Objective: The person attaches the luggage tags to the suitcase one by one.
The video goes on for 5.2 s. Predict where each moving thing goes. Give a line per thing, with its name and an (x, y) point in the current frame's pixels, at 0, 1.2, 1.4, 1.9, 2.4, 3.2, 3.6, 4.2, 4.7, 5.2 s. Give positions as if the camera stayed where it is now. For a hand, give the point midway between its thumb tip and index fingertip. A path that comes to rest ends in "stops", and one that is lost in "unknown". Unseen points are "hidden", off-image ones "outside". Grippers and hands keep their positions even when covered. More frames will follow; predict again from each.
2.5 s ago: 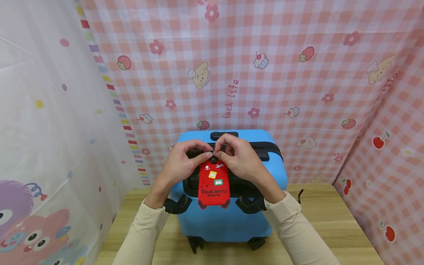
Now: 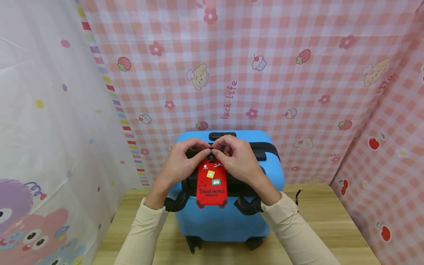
left hand: (210, 149) (193, 151) stops
right hand: (212, 149) (224, 150) (229, 150) (238, 153) (253, 152) (284, 157) (286, 173) (288, 208) (289, 212) (290, 213)

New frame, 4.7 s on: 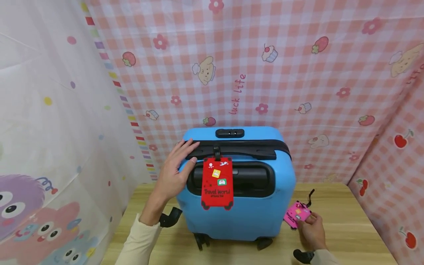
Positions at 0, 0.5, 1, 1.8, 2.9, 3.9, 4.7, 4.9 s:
pink luggage tag: (297, 215) (297, 215) (294, 218) (295, 240) (300, 245) (303, 249) stops
right hand: (301, 212) (301, 213) (303, 218) (304, 235) (297, 225) (298, 228) (298, 223) (299, 224)

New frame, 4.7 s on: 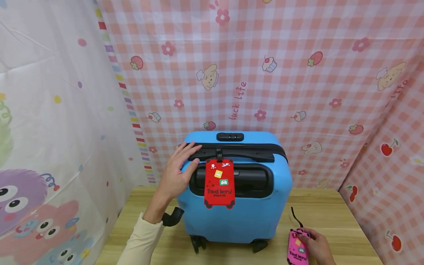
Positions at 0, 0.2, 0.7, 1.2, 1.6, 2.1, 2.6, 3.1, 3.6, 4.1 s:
pink luggage tag: (298, 248) (299, 247) (301, 243) (306, 227) (312, 207) (319, 192) (307, 187) (280, 207) (269, 201) (256, 190)
right hand: (292, 226) (293, 227) (294, 222) (301, 208) (310, 190) (320, 172) (308, 169) (272, 178) (259, 171) (249, 161)

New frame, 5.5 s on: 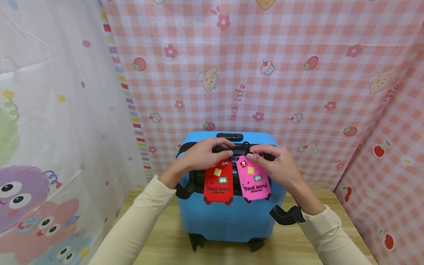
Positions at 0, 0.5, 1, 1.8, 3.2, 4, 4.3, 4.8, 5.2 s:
pink luggage tag: (253, 177) (247, 180) (248, 183) (247, 185) (245, 178) stops
left hand: (232, 150) (236, 145) (235, 142) (237, 144) (234, 143) (236, 148) (236, 147) (235, 148) (236, 145)
right hand: (245, 154) (242, 157) (242, 161) (241, 164) (239, 146) stops

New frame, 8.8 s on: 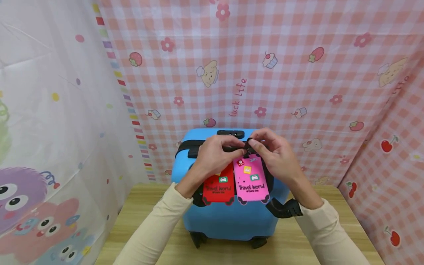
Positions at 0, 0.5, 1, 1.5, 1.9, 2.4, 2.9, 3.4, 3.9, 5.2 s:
left hand: (243, 147) (242, 147) (242, 150) (243, 150) (243, 149) (243, 148) (242, 148) (242, 148) (242, 147) (236, 142)
right hand: (247, 141) (246, 139) (246, 144) (244, 146) (243, 147) (245, 150) (244, 150) (244, 150) (244, 150) (245, 147)

